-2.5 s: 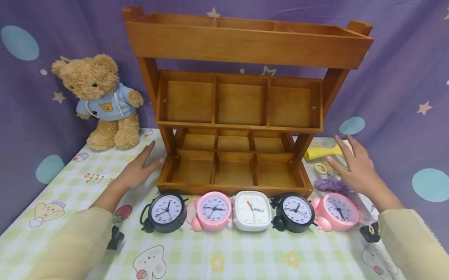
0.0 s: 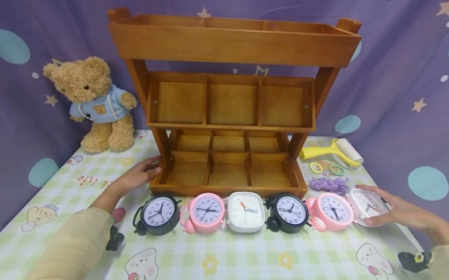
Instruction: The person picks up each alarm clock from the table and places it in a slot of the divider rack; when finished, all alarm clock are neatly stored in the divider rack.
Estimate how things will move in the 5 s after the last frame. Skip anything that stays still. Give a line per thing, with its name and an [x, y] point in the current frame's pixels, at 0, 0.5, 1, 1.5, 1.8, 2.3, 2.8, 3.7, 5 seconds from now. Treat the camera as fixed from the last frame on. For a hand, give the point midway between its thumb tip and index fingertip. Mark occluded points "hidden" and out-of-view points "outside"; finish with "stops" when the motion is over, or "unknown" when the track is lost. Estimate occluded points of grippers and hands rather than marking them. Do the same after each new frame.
white square alarm clock: [369, 206] [374, 200] [361, 189] [325, 182] [301, 176] [253, 172] [214, 166] [185, 163] [186, 169]
right hand: [357, 200] [361, 191] [352, 181] [313, 177] [290, 172] [243, 169] [202, 162] [172, 160] [171, 170]

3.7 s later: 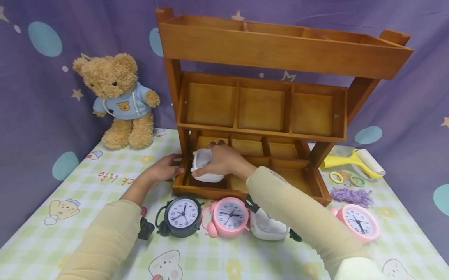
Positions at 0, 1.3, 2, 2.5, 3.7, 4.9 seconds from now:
right hand: [196, 161] [193, 171] [200, 161] [222, 157] [310, 167] [354, 213]

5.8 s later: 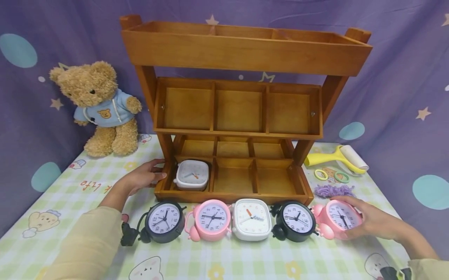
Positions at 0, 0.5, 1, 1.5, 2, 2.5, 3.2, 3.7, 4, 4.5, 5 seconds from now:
pink twin-bell alarm clock: [340, 219] [347, 213] [347, 198] [324, 186] [293, 178] [263, 170] [237, 170] [233, 174] stops
right hand: [332, 215] [338, 209] [338, 194] [314, 184] [287, 177] [257, 170] [229, 172] [226, 177] [226, 179] [228, 169] [238, 165]

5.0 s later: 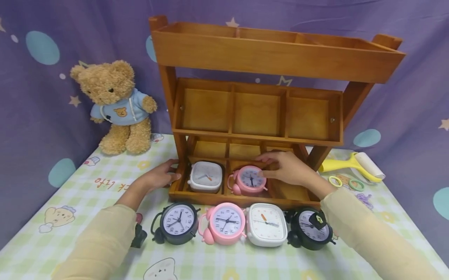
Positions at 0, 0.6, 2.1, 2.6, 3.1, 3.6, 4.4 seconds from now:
black twin-bell alarm clock: [311, 228] [311, 228] [311, 228] [311, 228] [311, 228] [312, 227] [323, 220]
right hand: [253, 168] [272, 171] [319, 211] [313, 221] [308, 226] [306, 225] [318, 217]

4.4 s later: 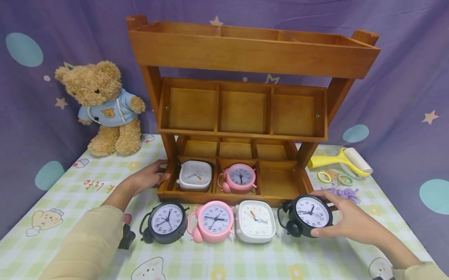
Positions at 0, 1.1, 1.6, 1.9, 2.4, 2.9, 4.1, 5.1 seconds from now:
black twin-bell alarm clock: [309, 215] [295, 174] [286, 176] [282, 178] [281, 179] stops
right hand: [305, 213] [291, 172] [282, 173] [277, 176] [277, 178] [276, 175] [269, 199] [259, 221]

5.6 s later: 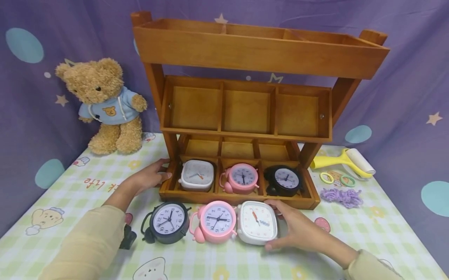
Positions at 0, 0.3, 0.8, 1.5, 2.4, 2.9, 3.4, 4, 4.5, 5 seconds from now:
white square alarm clock: [257, 222] [257, 223] [261, 225] [261, 224] [276, 204] [264, 171] [235, 133] [205, 105] [192, 105] [190, 104]
right hand: [259, 223] [259, 223] [260, 224] [258, 224] [273, 204] [262, 172] [233, 135] [202, 106] [188, 105] [187, 104]

